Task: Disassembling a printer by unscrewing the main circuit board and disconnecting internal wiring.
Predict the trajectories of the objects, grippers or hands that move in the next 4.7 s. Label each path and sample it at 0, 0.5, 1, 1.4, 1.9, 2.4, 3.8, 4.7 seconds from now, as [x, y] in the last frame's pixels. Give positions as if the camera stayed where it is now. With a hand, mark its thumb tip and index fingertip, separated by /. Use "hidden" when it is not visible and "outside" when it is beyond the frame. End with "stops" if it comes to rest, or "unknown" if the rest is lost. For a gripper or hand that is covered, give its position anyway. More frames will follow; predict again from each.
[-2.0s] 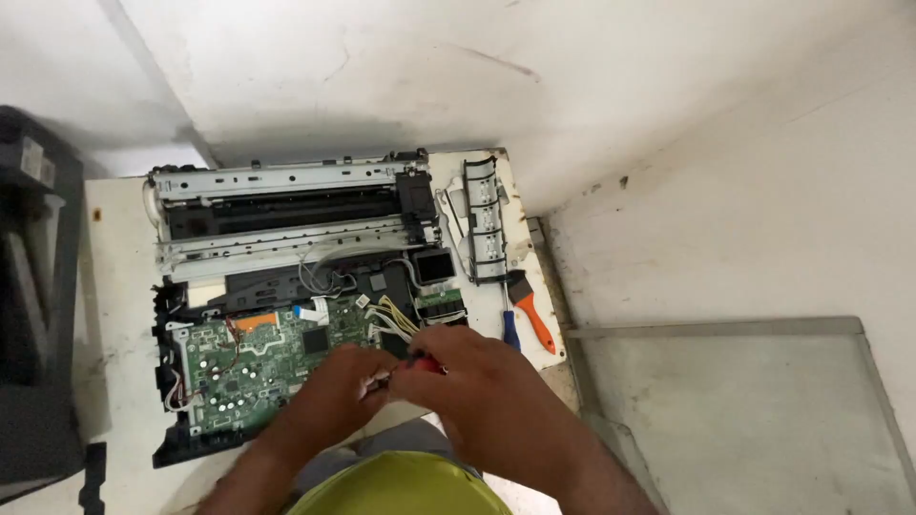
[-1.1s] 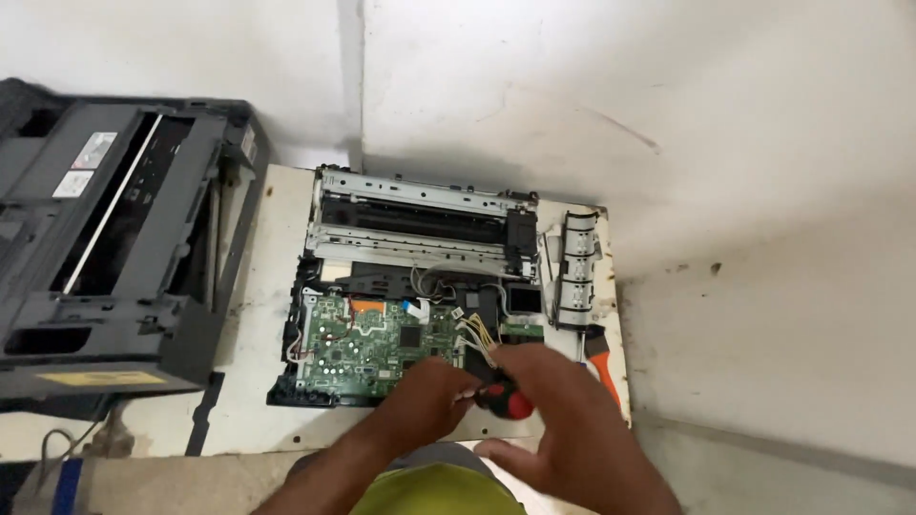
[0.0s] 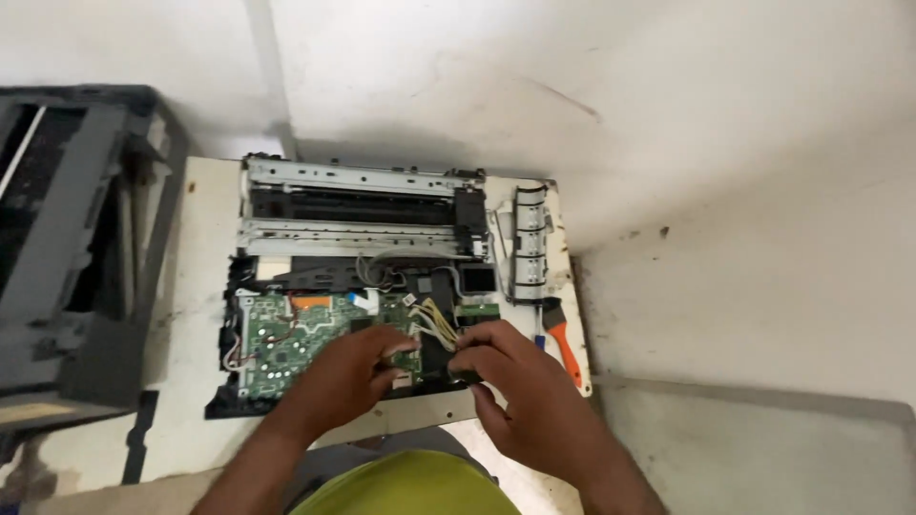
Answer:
red and black screwdriver: [461, 372] [463, 372] [457, 373] [459, 382] [456, 374] [447, 381] [555, 421] [646, 458]
left hand: [399, 372]/[419, 341] [430, 374]/[440, 372] [427, 374]/[435, 374] [434, 386]/[444, 376] [432, 387]/[434, 377] [422, 390]/[437, 383] [413, 368]/[422, 373] [431, 302]/[435, 289]
right hand: [474, 387]/[451, 367] [482, 388]/[460, 362] [475, 386]/[456, 361] [445, 397]/[436, 376] [430, 386]/[451, 346] [434, 443]/[427, 354] [569, 437]/[581, 414] [673, 417]/[686, 396]

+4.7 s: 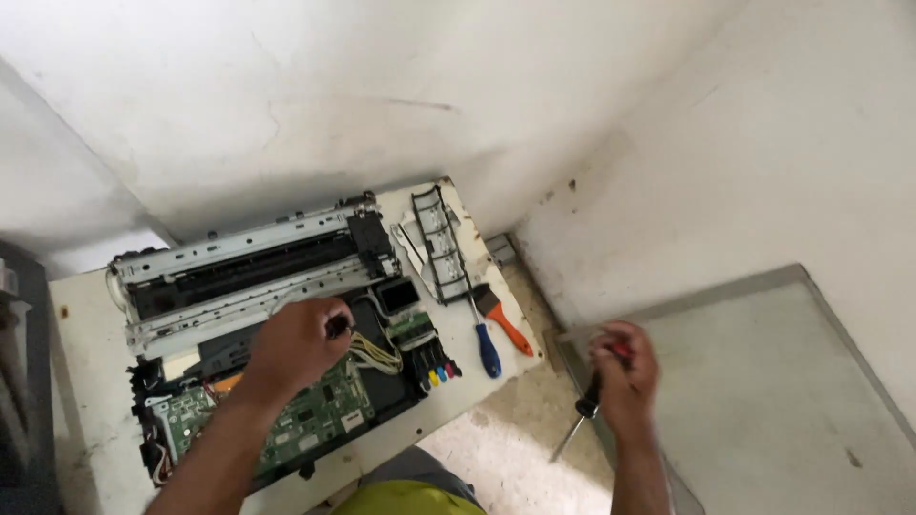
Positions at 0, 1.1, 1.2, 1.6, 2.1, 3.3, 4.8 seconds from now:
red and black screwdriver: [591, 396] hidden hidden hidden hidden hidden [535, 344]
blue-handled screwdriver: [484, 339] [513, 360] [510, 358] [501, 348] [499, 345] [501, 344] [523, 348]
left hand: [350, 330]/[352, 316] [346, 295]/[349, 288] [337, 295]/[339, 290] [364, 318]/[366, 314] [359, 326]/[355, 308] [331, 310]/[334, 316] [482, 348]/[479, 360]
right hand: [602, 352]/[606, 329] [519, 383]/[532, 377] [515, 380]/[530, 374] [500, 368]/[515, 364] [500, 367]/[516, 361] [503, 365]/[517, 359] [513, 345]/[519, 346]

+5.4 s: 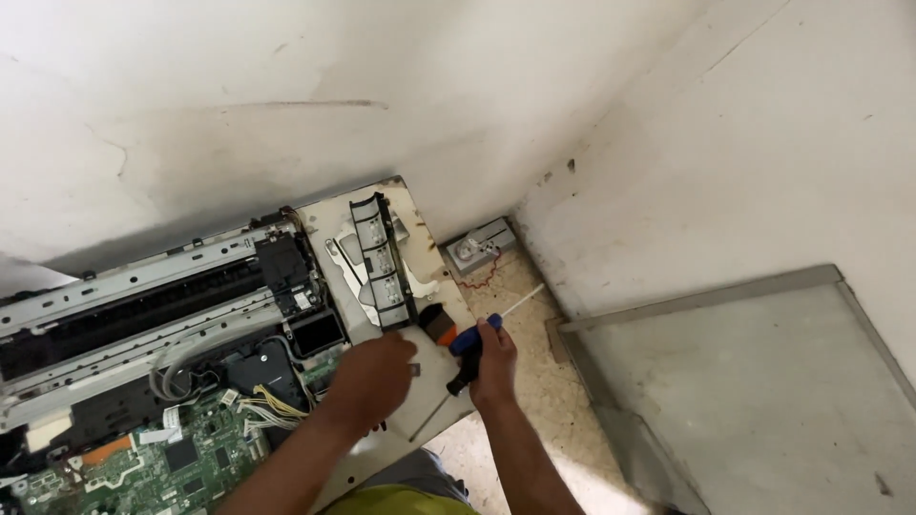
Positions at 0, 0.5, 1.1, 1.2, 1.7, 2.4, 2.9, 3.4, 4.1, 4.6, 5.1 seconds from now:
red and black screwdriver: [458, 382] [441, 380] [421, 391] [421, 392] [422, 388] [417, 389] [413, 399] [421, 404] [426, 410] [468, 399] [277, 402]
blue-handled screwdriver: [487, 326] [484, 338] [469, 367] [474, 367] [468, 376] [430, 349] [417, 341] [424, 341] [416, 352] [416, 352] hidden
left hand: [396, 368]/[397, 374] [267, 498]/[274, 474] [249, 514]/[268, 472] outside/[235, 487] outside outside/[118, 494] [232, 419]/[258, 387] [251, 415]/[254, 408] [253, 407]/[259, 407] [252, 424]/[252, 428] [254, 430]/[225, 387]
right hand: [480, 319]/[477, 334] [474, 338]/[476, 332] [456, 362]/[460, 349] [463, 362]/[466, 351] [468, 369]/[463, 369] [433, 358]/[434, 343] [423, 353]/[420, 328] [439, 373]/[440, 362] [441, 417]/[434, 398] [476, 403]/[475, 381] [296, 428]/[288, 385]

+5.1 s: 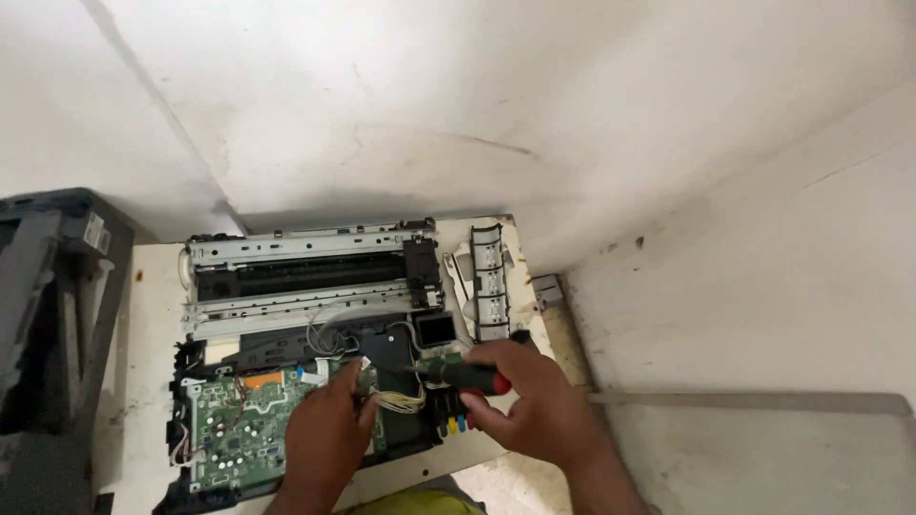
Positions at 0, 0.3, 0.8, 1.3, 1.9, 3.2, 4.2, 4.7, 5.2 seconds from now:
red and black screwdriver: [455, 373] [416, 362] [404, 355] [391, 362] [383, 350] [402, 333] [363, 358] [374, 362] [379, 342]
left hand: [378, 401]/[360, 357] [372, 393]/[373, 356] [377, 405]/[379, 361] [377, 406]/[377, 361] [352, 384]/[366, 345] [379, 351]/[401, 334] [370, 367]/[395, 351] [393, 375]/[397, 355] [395, 368]/[389, 344]
right hand: [467, 399]/[467, 362] [410, 374]/[424, 341] [394, 364]/[408, 331] [389, 370]/[394, 345] [369, 366]/[372, 334] [369, 335]/[420, 340] [347, 376]/[348, 341] [348, 357]/[395, 345] [351, 415]/[366, 306]

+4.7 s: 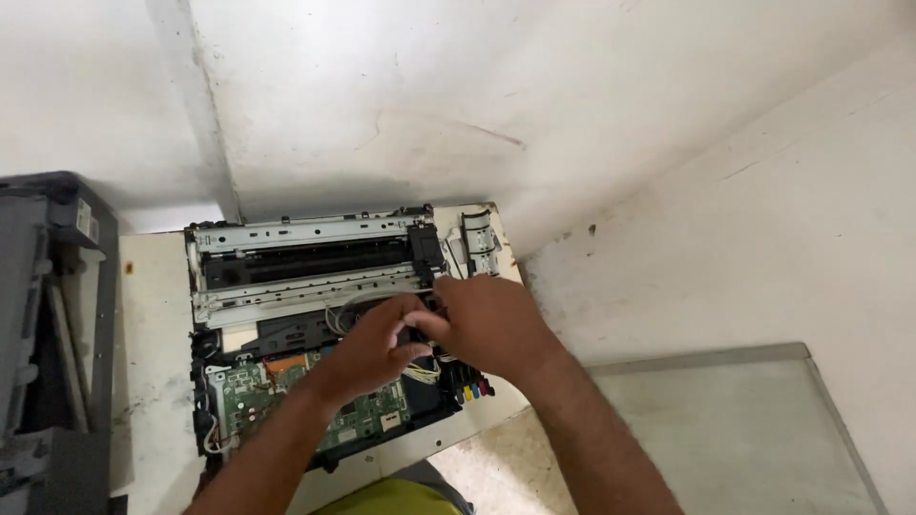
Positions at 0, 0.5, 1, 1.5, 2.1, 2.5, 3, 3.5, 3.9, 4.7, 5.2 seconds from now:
red and black screwdriver: [418, 329] [424, 309] [419, 336] [424, 336] [412, 333] [417, 321] [427, 322] [452, 330] [508, 349] [581, 332] [550, 379]
left hand: [429, 343]/[430, 324] [433, 335]/[423, 315] [408, 342]/[426, 314] [413, 354]/[419, 336] [419, 354]/[417, 335] [415, 337]/[408, 335] [425, 348]/[417, 337] [407, 350]/[397, 337] [391, 345]/[397, 341] [393, 312]/[391, 312] [392, 320]/[392, 309]
right hand: [408, 321]/[440, 311] [421, 370]/[424, 273] [447, 331]/[417, 342] [452, 343]/[415, 320] [428, 349]/[404, 315] [405, 339]/[418, 290] [416, 321]/[438, 292] [477, 332]/[449, 319] [545, 358]/[519, 339] [608, 354]/[603, 343] [583, 396]/[578, 382]

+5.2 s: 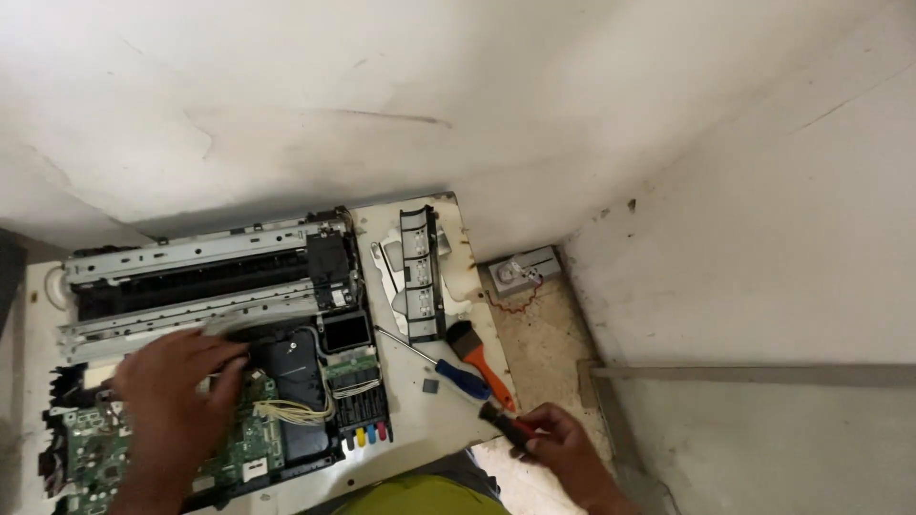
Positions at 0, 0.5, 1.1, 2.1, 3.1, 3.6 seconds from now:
red and black screwdriver: [495, 416] [416, 416] [401, 438] stops
left hand: [239, 362]/[241, 348] [163, 466]/[159, 456] [77, 507]/[88, 488] [55, 505]/[58, 472] [69, 495]/[53, 445] [73, 484]/[62, 452]
right hand: [528, 444]/[525, 424] [418, 459]/[431, 416] [469, 405]/[473, 371] [391, 476]/[412, 460] [46, 454]/[79, 454] [66, 447]/[76, 450]

